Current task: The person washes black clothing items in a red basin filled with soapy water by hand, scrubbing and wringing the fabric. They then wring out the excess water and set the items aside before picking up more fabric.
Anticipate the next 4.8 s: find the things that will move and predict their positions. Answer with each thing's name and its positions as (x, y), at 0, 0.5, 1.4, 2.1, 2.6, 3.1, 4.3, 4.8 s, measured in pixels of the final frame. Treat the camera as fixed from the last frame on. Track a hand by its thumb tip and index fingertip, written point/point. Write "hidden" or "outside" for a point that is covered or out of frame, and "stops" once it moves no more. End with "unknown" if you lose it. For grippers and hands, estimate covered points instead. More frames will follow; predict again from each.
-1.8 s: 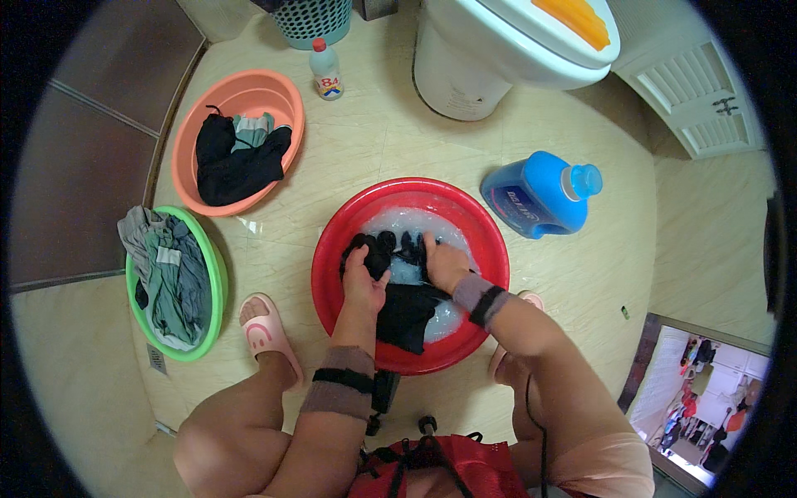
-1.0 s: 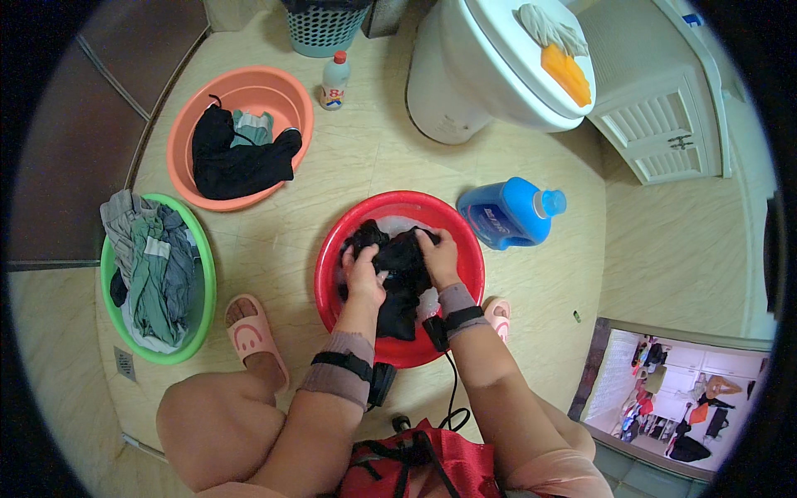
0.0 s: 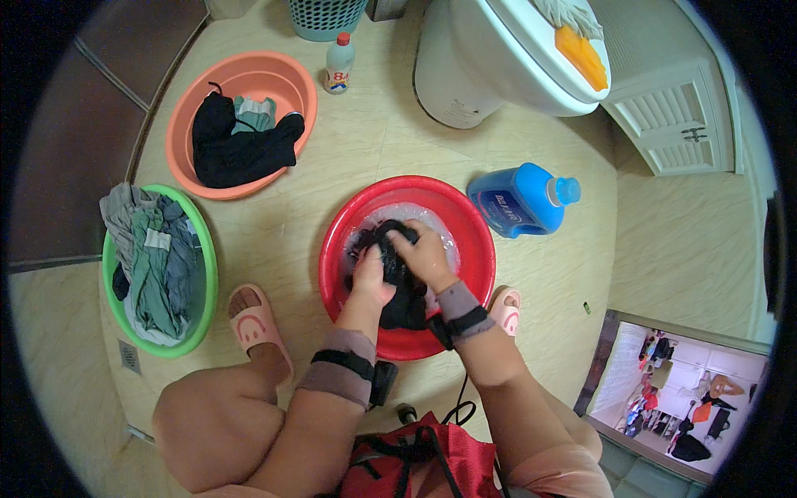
wet black garment: (396, 268) (405, 262) (403, 258) (377, 272) (414, 247) (417, 275) (408, 258) (403, 261)
left hand: (379, 238)/(387, 234) (375, 238)/(369, 240) (368, 237)/(356, 233) (364, 241)/(380, 240) (418, 272)/(403, 247) (429, 241)/(433, 244) (394, 239)/(398, 246) (399, 242)/(408, 243)
right hand: (393, 240)/(402, 234) (434, 254)/(443, 235) (426, 248)/(434, 235) (375, 283)/(375, 266) (436, 223)/(437, 217) (432, 263)/(428, 228) (427, 268)/(431, 242) (423, 264)/(428, 245)

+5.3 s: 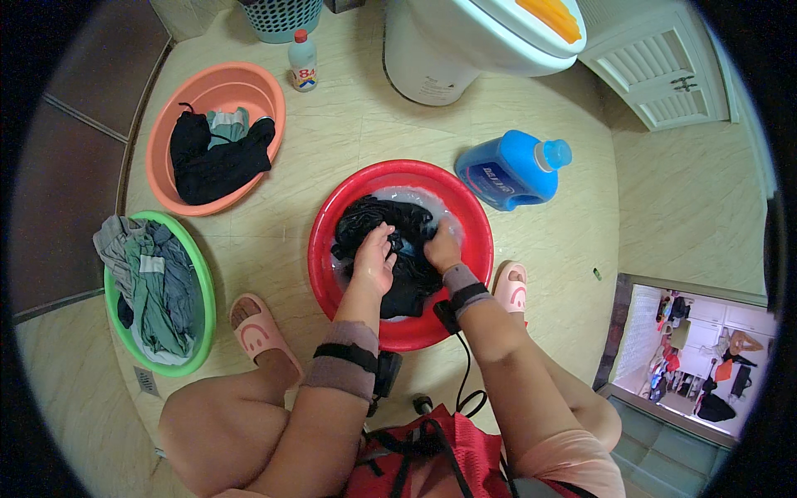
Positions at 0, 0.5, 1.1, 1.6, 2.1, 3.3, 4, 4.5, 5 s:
wet black garment: (401, 245) (387, 247) (404, 249) (392, 249) (399, 240) (398, 241) (401, 248) (402, 242) (381, 251)
left hand: (381, 221)/(387, 224) (376, 232)/(380, 221) (386, 220)/(382, 219) (373, 233)/(385, 229) (383, 226)/(375, 220) (382, 222)/(378, 220) (387, 229)/(394, 221) (383, 222)/(380, 215) (366, 229)/(380, 223)
right hand: (423, 247)/(431, 224) (396, 254)/(398, 233) (425, 235)/(429, 214) (382, 258)/(387, 237) (426, 254)/(437, 238) (422, 251)/(431, 239) (412, 224)/(419, 216) (424, 244)/(431, 232) (370, 267)/(377, 251)

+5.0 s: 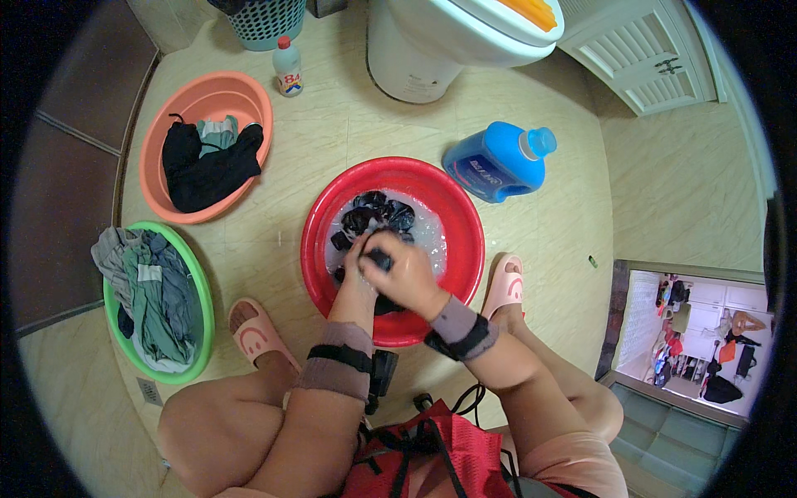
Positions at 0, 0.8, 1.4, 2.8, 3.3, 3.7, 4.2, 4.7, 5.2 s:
wet black garment: (380, 249) (390, 241) (404, 241) (410, 257) (425, 251) (411, 233) (413, 245) (405, 239) (408, 240)
left hand: (365, 229)/(379, 222) (367, 215)/(374, 215) (387, 218)/(378, 212) (386, 240)/(377, 199) (423, 298)/(416, 288) (444, 288)/(434, 256) (445, 308)/(436, 290) (447, 315)/(454, 285) (384, 239)/(369, 234)
right hand: (370, 264)/(376, 248) (392, 233)/(393, 215) (430, 217)/(437, 216) (432, 266)/(436, 236) (478, 251)/(455, 209) (469, 253)/(441, 227) (451, 251)/(431, 252) (434, 242)/(426, 210) (431, 244)/(436, 209)

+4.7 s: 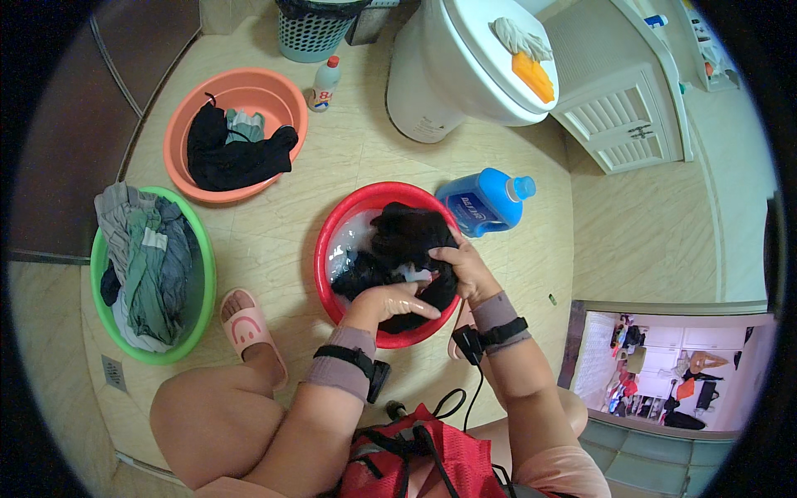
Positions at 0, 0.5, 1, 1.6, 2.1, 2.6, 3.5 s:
wet black garment: (405, 251) (399, 257) (387, 255) (396, 263) (393, 260) (421, 264) (437, 283)
left hand: (435, 319)/(438, 298) (379, 253)/(362, 248) (378, 241)/(370, 243) (380, 241)/(378, 240) (380, 233)/(350, 240) (409, 227)/(408, 230) (465, 254)/(473, 226)
right hand: (433, 254)/(427, 229) (419, 262)/(428, 232) (405, 261)/(403, 237) (417, 248)/(414, 236) (412, 254)/(412, 234) (447, 243)/(436, 235) (471, 246)/(453, 242)

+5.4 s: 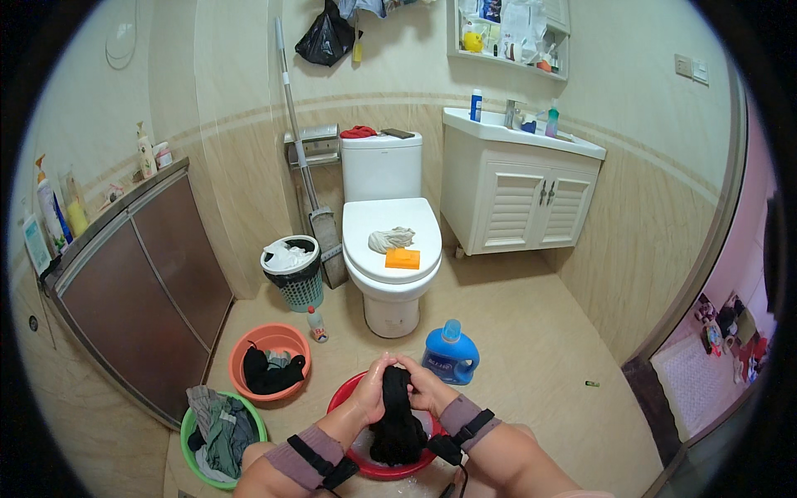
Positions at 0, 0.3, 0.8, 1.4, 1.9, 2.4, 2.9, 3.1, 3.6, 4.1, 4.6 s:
wet black garment: (396, 421) (395, 424) (389, 424) (398, 422) (395, 417) (388, 398) stops
left hand: (380, 355)/(398, 366) (377, 367)/(398, 378) (368, 366)/(378, 365) (390, 381)/(404, 386) (368, 358)/(386, 359) (383, 354)/(382, 335) (365, 347)/(365, 334) (369, 348)/(378, 341) (388, 359)/(381, 344) (386, 359)/(372, 344) (386, 359)/(373, 348)
right hand: (396, 359)/(386, 372) (389, 370)/(382, 372) (386, 372)/(375, 378) (398, 368)/(391, 371) (385, 389)/(376, 387) (391, 374)/(387, 371) (411, 358)/(405, 350) (403, 354)/(394, 346) (401, 358)/(403, 356) (408, 363)/(413, 353) (407, 362)/(411, 348)

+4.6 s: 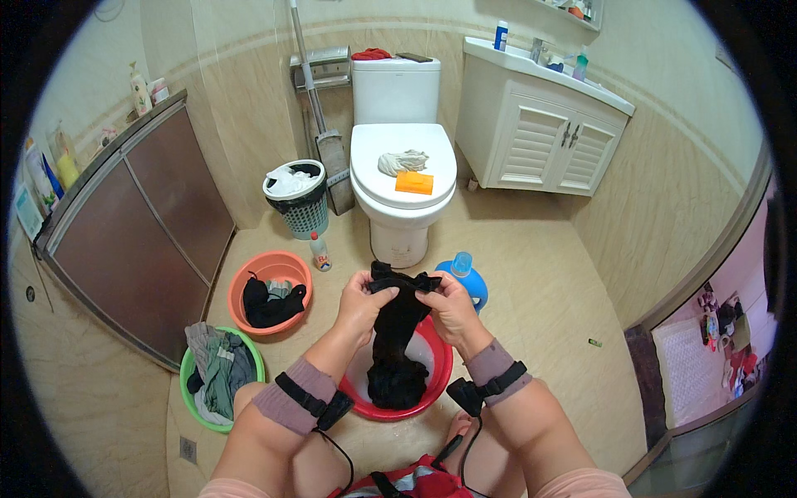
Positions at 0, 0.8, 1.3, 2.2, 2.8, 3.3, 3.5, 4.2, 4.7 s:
wet black garment: (397, 336) (398, 339) (400, 351) (390, 376) (401, 373) (395, 378) (399, 378) (385, 384) (390, 359)
left hand: (395, 289)/(382, 277) (395, 288)/(380, 285) (388, 286)/(392, 283) (375, 285)/(393, 295) (391, 287)/(413, 296) (382, 286)/(399, 296) (388, 288)/(404, 293) (392, 288)/(411, 294) (366, 263)/(372, 280)
right hand: (417, 294)/(422, 279) (415, 294)/(419, 280) (412, 287)/(425, 286) (384, 300)/(389, 297) (401, 292)/(405, 290) (391, 300)/(394, 298) (394, 297)/(397, 295) (390, 304)/(392, 300) (391, 296)/(386, 302)

